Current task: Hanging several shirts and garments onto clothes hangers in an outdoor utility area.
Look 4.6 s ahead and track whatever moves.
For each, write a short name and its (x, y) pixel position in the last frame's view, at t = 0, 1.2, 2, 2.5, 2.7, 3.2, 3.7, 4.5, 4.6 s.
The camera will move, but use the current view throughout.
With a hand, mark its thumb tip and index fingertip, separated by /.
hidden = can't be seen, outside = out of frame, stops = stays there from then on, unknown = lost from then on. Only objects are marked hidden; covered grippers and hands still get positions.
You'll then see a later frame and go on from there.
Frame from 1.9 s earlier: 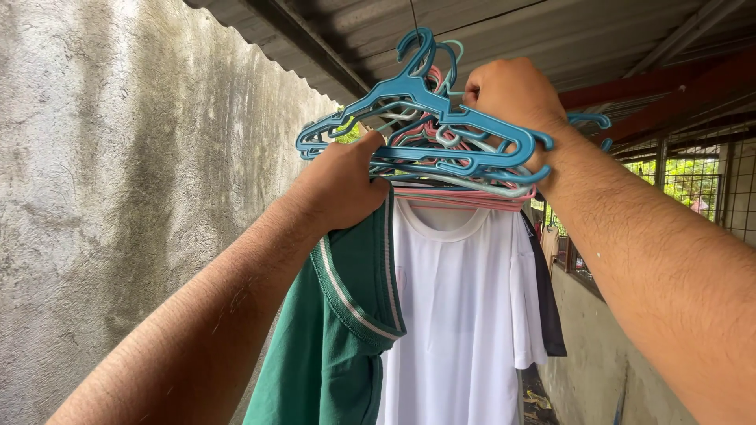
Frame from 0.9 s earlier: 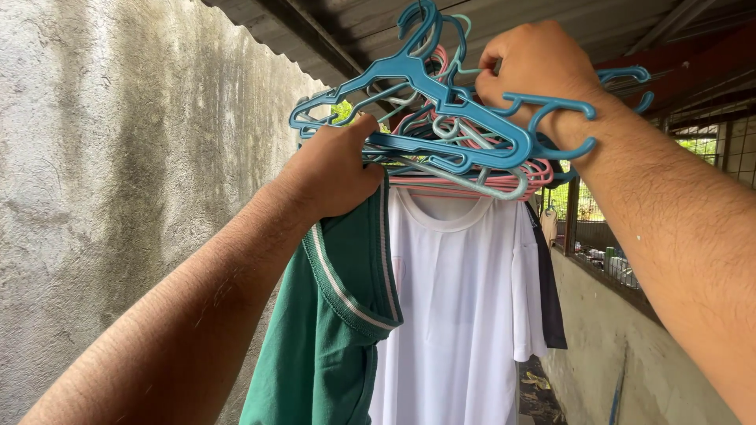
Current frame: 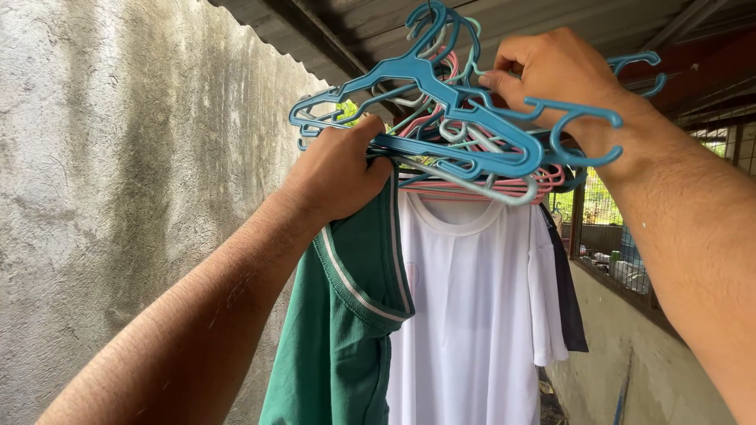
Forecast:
green T-shirt with striped collar: (335, 325) (322, 325) (339, 337) (343, 379) outside outside outside outside outside
mint green wire hanger: (472, 85) (477, 80) (450, 199) (476, 267) (528, 319) outside outside outside outside
bunch of blue and pink hangers: (428, 132) (425, 134) (424, 120) (448, 118) (466, 144) stops
left hand: (382, 163)/(377, 134) (372, 154)/(367, 139) (379, 152)/(373, 124) (364, 189)/(344, 131) (336, 252)/(328, 251) (326, 417)/(317, 408) outside outside outside
right hand: (486, 82)/(503, 77) (502, 65)/(513, 56) (456, 169)/(464, 156) (501, 249)/(503, 239) (557, 304)/(558, 290) outside outside outside outside

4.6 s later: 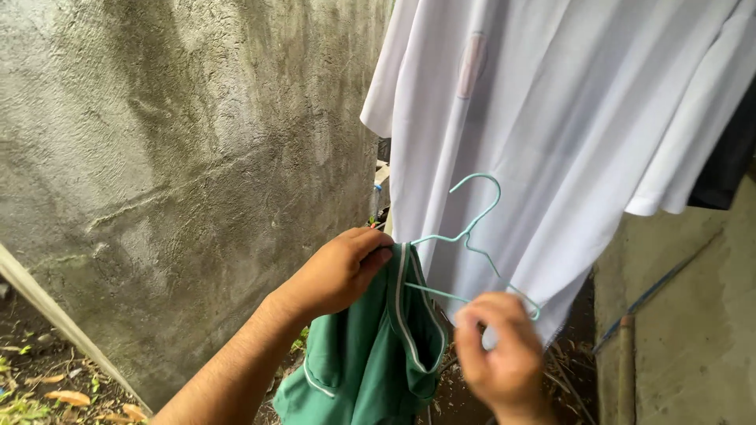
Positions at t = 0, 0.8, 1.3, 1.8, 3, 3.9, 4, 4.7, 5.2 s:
green T-shirt with striped collar: (364, 360) (385, 389) (427, 369) (423, 345) (519, 282) (570, 249) (566, 238) (523, 148) (475, 154)
mint green wire hanger: (458, 266) (429, 301) (425, 257) (440, 240) (631, 171) (675, 117) (685, 94) outside outside
left hand: (387, 256)/(390, 249) (356, 294)/(364, 280) (354, 265)/(358, 252) (359, 244)/(365, 227) (452, 95)/(430, 3) outside outside outside outside
right hand: (472, 308)/(482, 306) (496, 344)/(484, 327) (543, 299)/(546, 244) (529, 276)/(530, 258) (666, 192)/(675, 185) (716, 149)/(713, 150) (728, 125)/(726, 126) outside outside

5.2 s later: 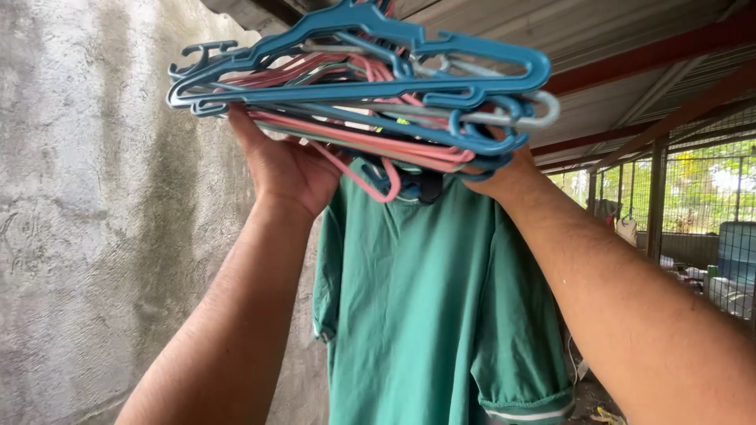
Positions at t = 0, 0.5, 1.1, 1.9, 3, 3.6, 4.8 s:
green T-shirt with striped collar: (425, 331) (444, 332) (437, 341) (426, 392) stops
mint green wire hanger: (424, 171) (408, 170) (424, 171) (424, 171) hidden hidden hidden
bunch of blue and pink hangers: (360, 100) (407, 96) (401, 106) hidden hidden hidden hidden
left hand: (220, 107)/(318, 93) (267, 129)/(341, 115) (351, 253)/(295, 234) (249, 379)/(242, 373) unknown
right hand: (452, 151)/(448, 151) (494, 164)/(514, 153) (545, 294)/(570, 254) outside outside outside outside

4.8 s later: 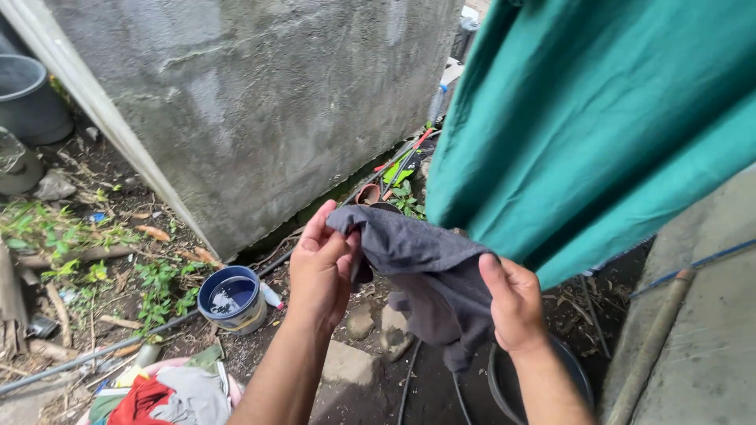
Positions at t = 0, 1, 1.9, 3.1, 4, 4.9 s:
dark gray shirt: (425, 277) (410, 273) (434, 275) (427, 344) (401, 345) (418, 327)
left hand: (347, 231)/(334, 201) (366, 201)/(354, 182) (414, 248)/(418, 252) (355, 291)/(362, 289) (380, 291)/(389, 300) (403, 328)/(401, 326)
right hand: (488, 262)/(474, 277) (480, 241)/(461, 240) (515, 232)/(469, 225) (458, 310)/(457, 310) (411, 329)/(419, 320) (460, 284)/(441, 278)

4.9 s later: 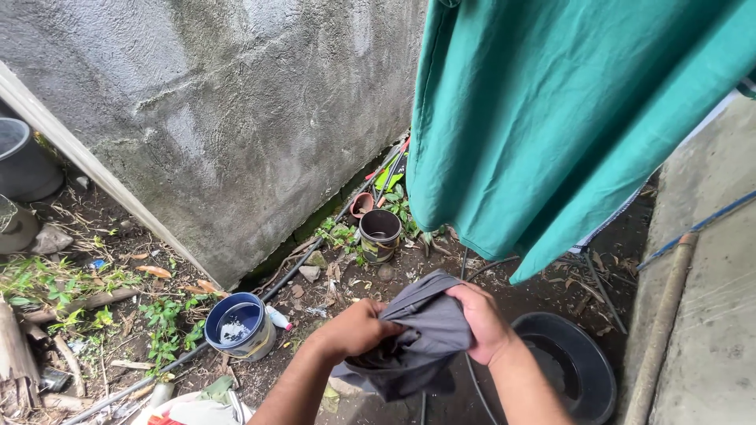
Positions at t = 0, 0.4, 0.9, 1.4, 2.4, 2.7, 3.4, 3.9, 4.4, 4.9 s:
dark gray shirt: (413, 336) (374, 347) (382, 352) (403, 308) (392, 338) (402, 329) (416, 334) (374, 337) (381, 329) (394, 326)
left hand: (398, 338)/(397, 337) (371, 279)/(393, 293) (383, 353)/(381, 334) (316, 296)/(329, 285) (364, 271)/(370, 264) (383, 305)/(386, 288) (383, 299)/(389, 301) (373, 274)/(398, 288) (337, 329)/(332, 325) (373, 302)/(371, 312)
right hand: (452, 289)/(433, 284) (418, 320)/(407, 301) (418, 298)/(409, 307) (551, 241)/(548, 251) (413, 309)/(410, 291) (448, 279)/(440, 275) (442, 293)/(429, 280) (399, 317)/(390, 309) (459, 255)/(451, 256) (440, 291)/(462, 253)

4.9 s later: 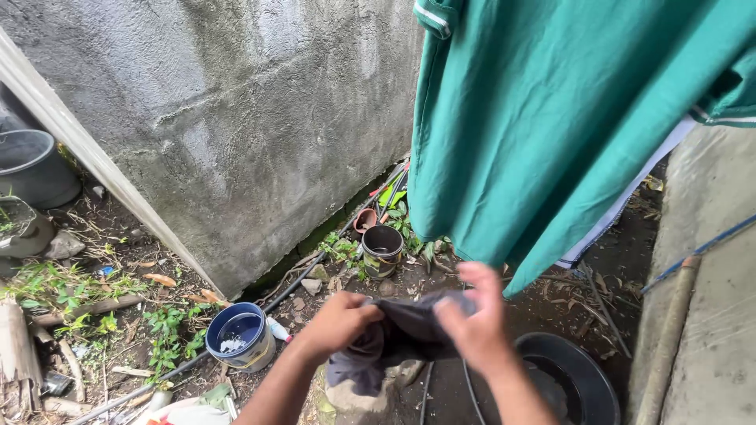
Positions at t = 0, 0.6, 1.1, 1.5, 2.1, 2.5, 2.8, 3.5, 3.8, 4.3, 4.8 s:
dark gray shirt: (396, 336) (382, 374) (392, 353) (401, 363) (407, 352) (411, 350) (404, 357) (389, 341) (391, 320) (386, 332) (368, 327)
left hand: (376, 312)/(374, 322) (352, 309)/(360, 299) (376, 318)/(377, 312) (380, 327)/(378, 318) (395, 312)/(398, 316) (401, 333)/(398, 332) (395, 306)/(408, 309) (340, 328)/(334, 339) (267, 317)/(269, 334) (312, 293)/(313, 280) (345, 288)/(355, 264)
right hand: (441, 303)/(464, 267) (387, 336)/(395, 327) (415, 335)/(414, 330) (418, 332)/(413, 317) (416, 348)/(410, 326) (423, 326)/(410, 305) (427, 328)/(434, 292) (503, 254)/(499, 256) (535, 236)/(529, 236) (502, 265)/(518, 246) (432, 296)/(425, 288)

